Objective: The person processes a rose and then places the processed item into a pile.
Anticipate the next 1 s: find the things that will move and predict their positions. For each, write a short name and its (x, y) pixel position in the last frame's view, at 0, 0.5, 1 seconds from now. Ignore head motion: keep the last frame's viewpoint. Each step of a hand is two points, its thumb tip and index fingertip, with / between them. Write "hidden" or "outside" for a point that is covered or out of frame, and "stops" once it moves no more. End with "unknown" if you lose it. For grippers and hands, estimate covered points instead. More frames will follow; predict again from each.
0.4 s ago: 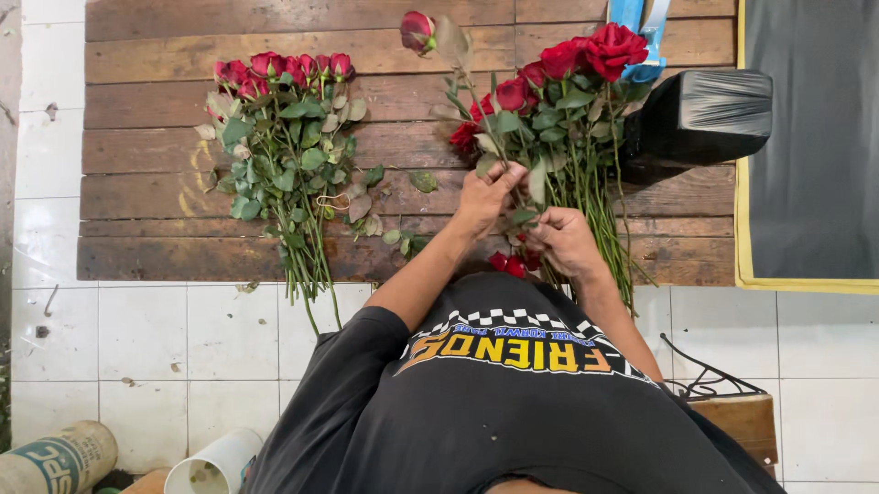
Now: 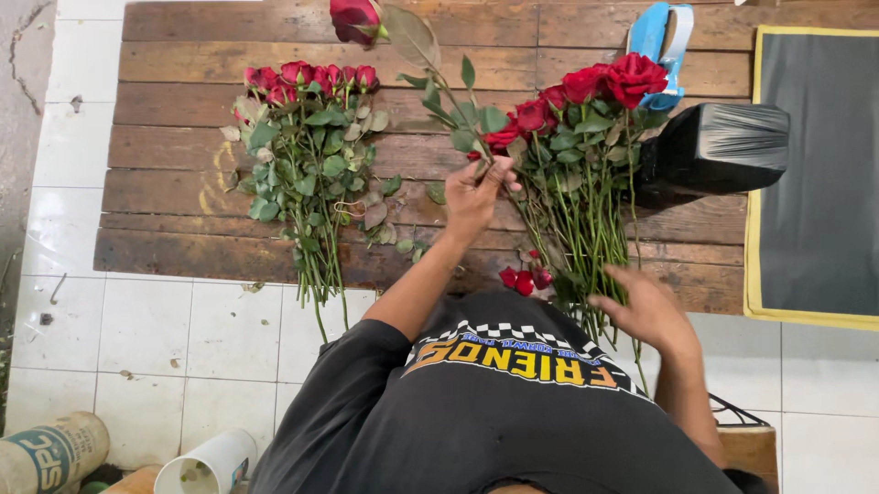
long-stemmed red rose: (460, 123) (518, 118) (494, 129)
left hand: (507, 159)/(509, 162) (512, 172)/(536, 178) (459, 120)/(470, 108)
right hand: (591, 304)/(599, 269) (532, 222)/(526, 212) (527, 247)/(514, 242)

